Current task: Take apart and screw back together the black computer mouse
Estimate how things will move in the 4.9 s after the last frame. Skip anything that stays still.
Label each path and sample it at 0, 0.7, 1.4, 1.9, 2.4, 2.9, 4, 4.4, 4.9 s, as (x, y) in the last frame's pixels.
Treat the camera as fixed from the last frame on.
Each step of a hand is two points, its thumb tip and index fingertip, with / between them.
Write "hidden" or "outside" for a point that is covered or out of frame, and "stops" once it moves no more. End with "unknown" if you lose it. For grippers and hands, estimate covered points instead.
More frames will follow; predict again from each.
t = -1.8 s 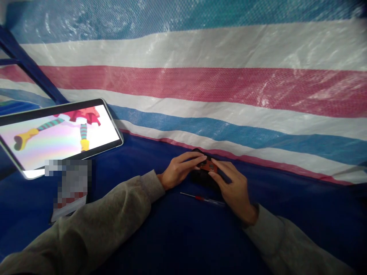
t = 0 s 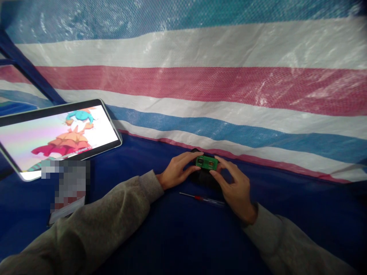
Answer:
orange and green circuit board: (207, 163) (207, 163) (206, 166) (207, 164) (207, 165) (208, 166) (202, 167) (202, 173) (203, 175)
left hand: (199, 169)/(204, 154) (200, 169)/(204, 153) (201, 173)/(203, 161) (202, 176)/(204, 158) (201, 173)/(205, 158) (201, 171)/(205, 157) (198, 170)/(199, 162) (200, 175)/(201, 168) (201, 177)/(202, 170)
right hand: (212, 170)/(215, 158) (213, 170)/(216, 157) (214, 169)/(213, 170) (214, 169)/(213, 171) (214, 170)/(213, 176) (210, 172)/(213, 159) (219, 166)/(213, 163) stops

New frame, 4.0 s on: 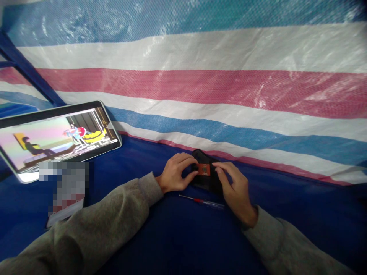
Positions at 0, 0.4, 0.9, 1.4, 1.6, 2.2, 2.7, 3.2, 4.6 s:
black mouse top shell: (206, 160) (206, 160) (206, 160) (208, 163) (208, 163) (207, 162) (211, 168) (209, 170) (206, 173)
orange and green circuit board: (201, 170) (202, 176) (203, 177) (203, 179) (203, 179) (204, 178) (203, 177) hidden hidden
left hand: (198, 172)/(199, 165) (200, 178)/(201, 171) (200, 179)/(202, 172) (201, 180)/(202, 174) (200, 179)/(201, 174) (202, 180)/(202, 171) (197, 171)/(205, 155) (201, 177)/(204, 156) (200, 184)/(205, 155)
right hand: (219, 169)/(213, 165) (220, 169)/(215, 166) (221, 169)/(215, 167) (218, 170)/(214, 165) (215, 170)/(213, 166) (219, 166)/(218, 165) (225, 168)/(225, 166) (225, 168)/(224, 160) (206, 179)/(203, 166)

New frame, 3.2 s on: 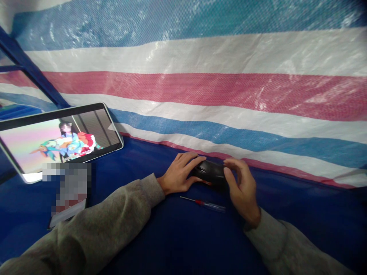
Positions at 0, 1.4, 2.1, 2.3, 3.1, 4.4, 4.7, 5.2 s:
black computer mouse (base): (208, 183) (206, 179) (206, 179) (206, 178) (206, 178) (206, 177) (206, 177) (207, 171)
right hand: (226, 170)/(225, 162) (208, 181)/(204, 168) (208, 181)/(203, 168) (208, 181)/(203, 168) (208, 182)/(202, 168) (207, 181)/(206, 165) (208, 180)/(207, 166) (215, 176)/(212, 161)

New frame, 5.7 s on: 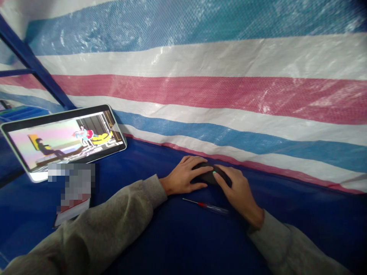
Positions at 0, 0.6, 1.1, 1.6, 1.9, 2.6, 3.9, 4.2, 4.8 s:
small screwdriver with clear and red handle: (205, 205) (205, 206) (227, 174) (234, 179) (229, 175) (216, 167) (214, 162) (226, 160) (232, 159)
left hand: (208, 187)/(212, 169) (205, 180)/(210, 166) (205, 180)/(210, 166) (206, 182)/(212, 168) (207, 184)/(211, 169) (205, 180)/(206, 177) (198, 166)/(197, 166) (196, 167)/(202, 160) (207, 184)/(212, 168)
right hand: (215, 174)/(214, 167) (226, 212)/(222, 208) (230, 165)/(233, 171) (234, 168)/(239, 175) (234, 163)/(236, 168) (228, 159)/(226, 160) (228, 162)/(228, 165) (238, 152)/(238, 155) (245, 147)/(245, 152)

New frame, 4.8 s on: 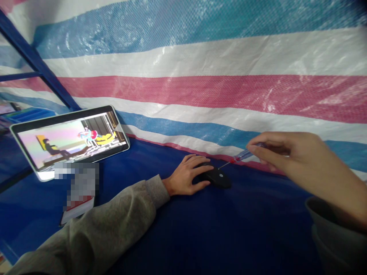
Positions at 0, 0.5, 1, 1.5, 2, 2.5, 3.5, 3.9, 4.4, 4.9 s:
right hand: (250, 147)/(249, 152) (247, 148)/(247, 152) (244, 149)/(245, 155) (238, 151)/(238, 158) (236, 149)/(235, 156) (234, 150)/(230, 151) (227, 153)/(227, 154) stops

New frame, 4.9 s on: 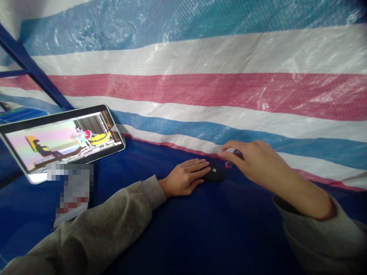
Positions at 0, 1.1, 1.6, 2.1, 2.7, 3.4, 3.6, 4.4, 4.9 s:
right hand: (221, 151)/(221, 152) (233, 149)/(226, 147) (230, 149)/(227, 151) (225, 151)/(225, 152) (229, 149)/(223, 148) (228, 151)/(222, 145) (223, 154)/(222, 149) stops

